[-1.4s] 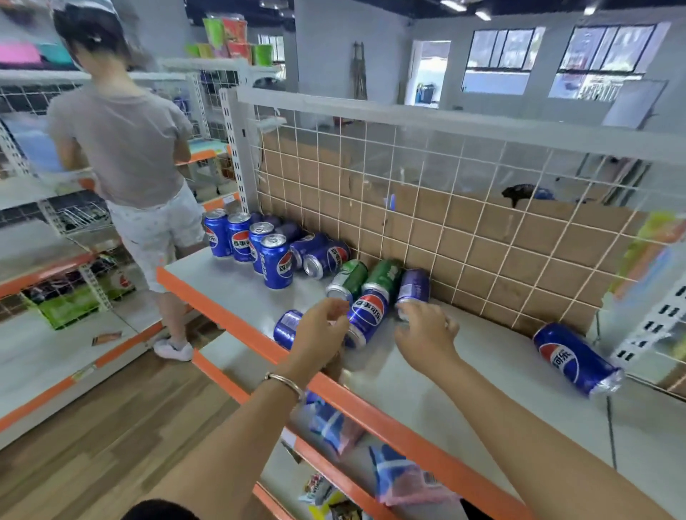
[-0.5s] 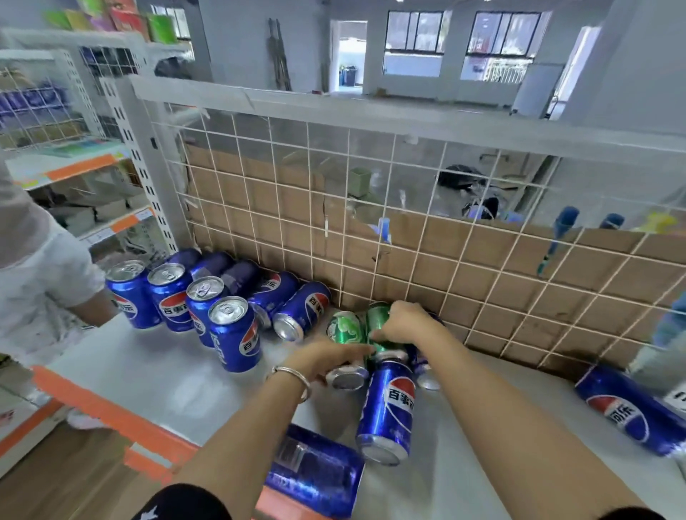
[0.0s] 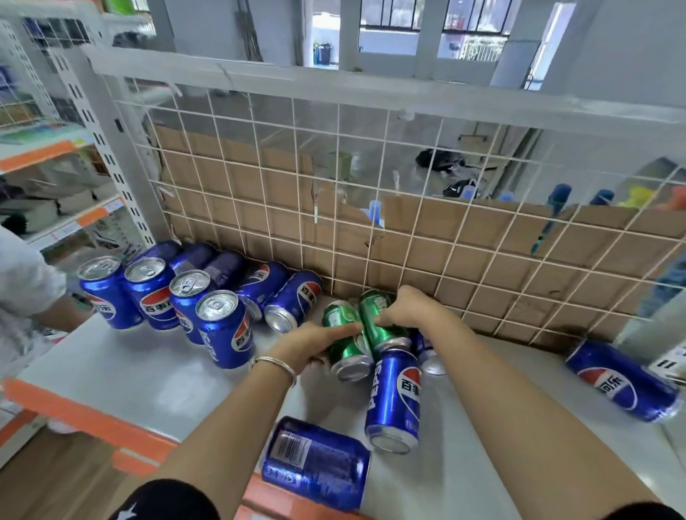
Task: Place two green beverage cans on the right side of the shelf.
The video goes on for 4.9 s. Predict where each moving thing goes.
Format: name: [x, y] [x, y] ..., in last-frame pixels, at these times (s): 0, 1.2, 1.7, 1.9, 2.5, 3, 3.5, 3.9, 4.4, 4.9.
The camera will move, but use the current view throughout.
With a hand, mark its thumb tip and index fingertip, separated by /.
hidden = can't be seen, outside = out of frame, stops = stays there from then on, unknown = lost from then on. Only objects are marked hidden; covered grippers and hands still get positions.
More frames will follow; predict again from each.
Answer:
green soda can: [346, 340] [387, 301] outside outside outside outside outside outside outside outside
green soda can: [383, 322] [439, 293] outside outside outside outside outside outside outside outside
left hand: [365, 329]/[343, 348] [413, 315]/[401, 299] outside outside outside outside outside outside outside outside
right hand: [377, 319]/[396, 306] [420, 310]/[430, 289] outside outside outside outside outside outside outside outside

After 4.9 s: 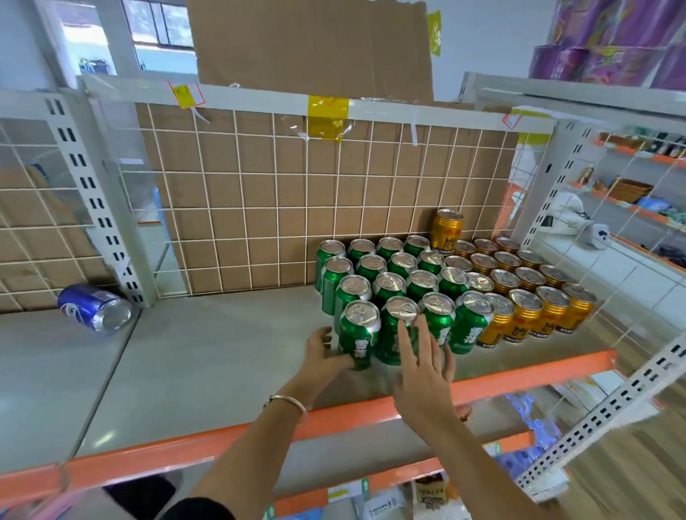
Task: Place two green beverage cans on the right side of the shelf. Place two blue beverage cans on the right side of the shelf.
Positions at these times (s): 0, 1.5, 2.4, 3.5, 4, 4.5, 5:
blue Pepsi can: outside outside outside [22, 343] [100, 333] [216, 301] [237, 279]
blue Pepsi can: [94, 308] [94, 308] [74, 302] [91, 348] [157, 330] [261, 289] [272, 274]
left hand: [364, 364]/[337, 333] outside outside [35, 327]/[24, 346] [101, 346]/[129, 324] [226, 319]/[231, 286] [254, 303]/[234, 281]
right hand: [400, 378]/[404, 318] [135, 452]/[134, 455] [67, 317]/[84, 281] [61, 348]/[119, 334] [150, 339]/[163, 336] [254, 312]/[265, 285] [263, 290]/[280, 267]

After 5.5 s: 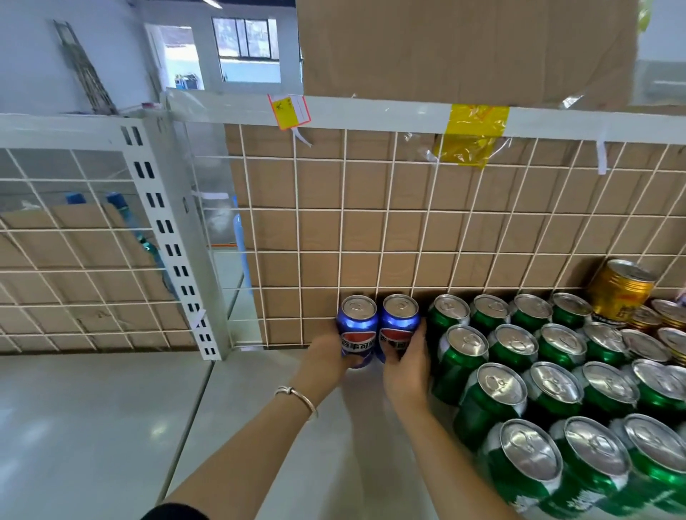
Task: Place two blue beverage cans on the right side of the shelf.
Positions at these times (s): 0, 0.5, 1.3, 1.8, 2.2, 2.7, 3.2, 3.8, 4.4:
blue Pepsi can: [357, 329] [364, 329] [368, 321] stops
left hand: [366, 355]/[352, 332] [366, 351]/[347, 336] [100, 434]/[89, 408] outside outside outside outside outside outside
right hand: [386, 346]/[419, 316] [385, 368]/[405, 325] [164, 449]/[149, 427] outside outside outside outside outside outside

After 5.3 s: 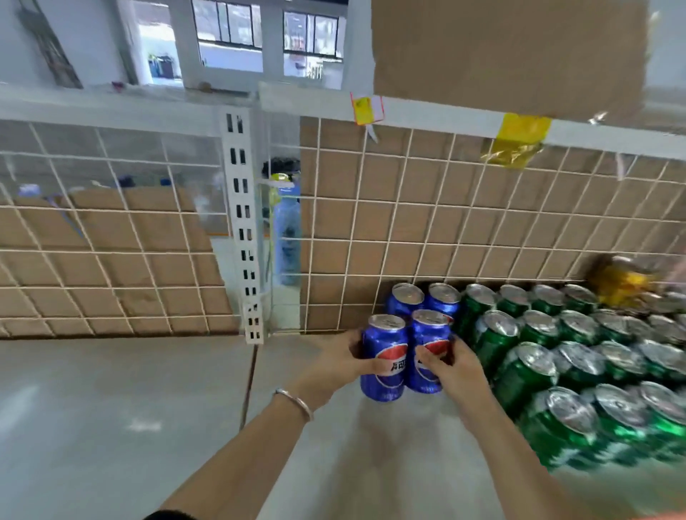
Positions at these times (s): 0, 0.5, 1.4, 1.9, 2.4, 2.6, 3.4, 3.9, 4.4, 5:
blue Pepsi can: [384, 357] [405, 344] [415, 339] stops
blue Pepsi can: [429, 350] [444, 343] [459, 334] stops
left hand: [393, 370]/[392, 337] [414, 363]/[398, 316] [399, 393]/[385, 360] outside/[70, 502] outside outside outside outside outside outside
right hand: [416, 354]/[424, 339] [437, 354]/[460, 338] [408, 419]/[421, 378] outside/[230, 460] outside outside outside outside outside outside

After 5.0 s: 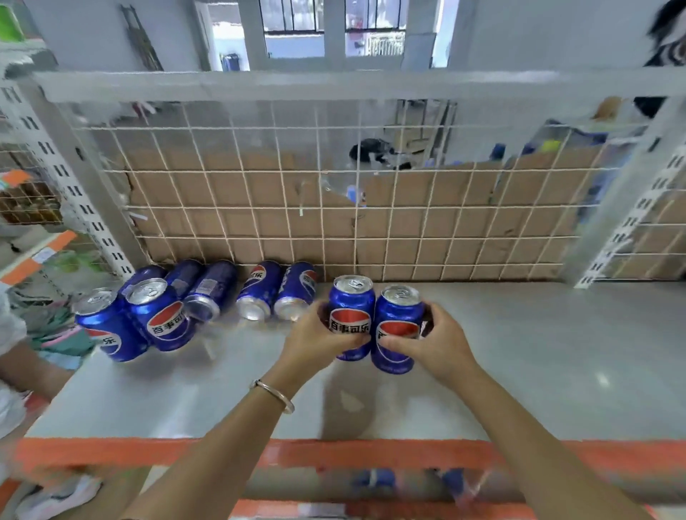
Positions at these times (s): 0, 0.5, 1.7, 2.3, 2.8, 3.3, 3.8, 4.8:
blue Pepsi can: [350, 316] [682, 392] outside outside stops
blue Pepsi can: [397, 328] outside outside outside outside stops
left hand: [369, 342]/[350, 312] outside/[680, 390] outside outside outside outside outside [150, 423]/[135, 392]
right hand: [379, 343]/[404, 305] outside outside outside outside outside outside/[662, 514] [243, 365]/[229, 334]

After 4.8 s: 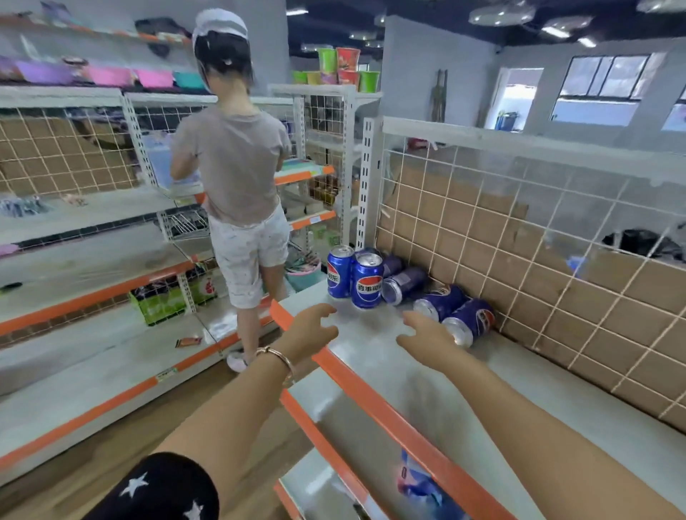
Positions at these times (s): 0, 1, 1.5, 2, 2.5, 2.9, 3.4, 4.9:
blue Pepsi can: [341, 271] [337, 272] [368, 288] [602, 453] hidden hidden hidden hidden
blue Pepsi can: [368, 280] [368, 284] [405, 306] outside hidden hidden hidden hidden
left hand: [333, 329]/[334, 309] [339, 286]/[329, 264] [375, 305]/[376, 286] [621, 498]/[621, 459] unknown
right hand: [398, 336]/[399, 313] [349, 288]/[365, 277] [380, 302]/[407, 300] [638, 497]/outside unknown

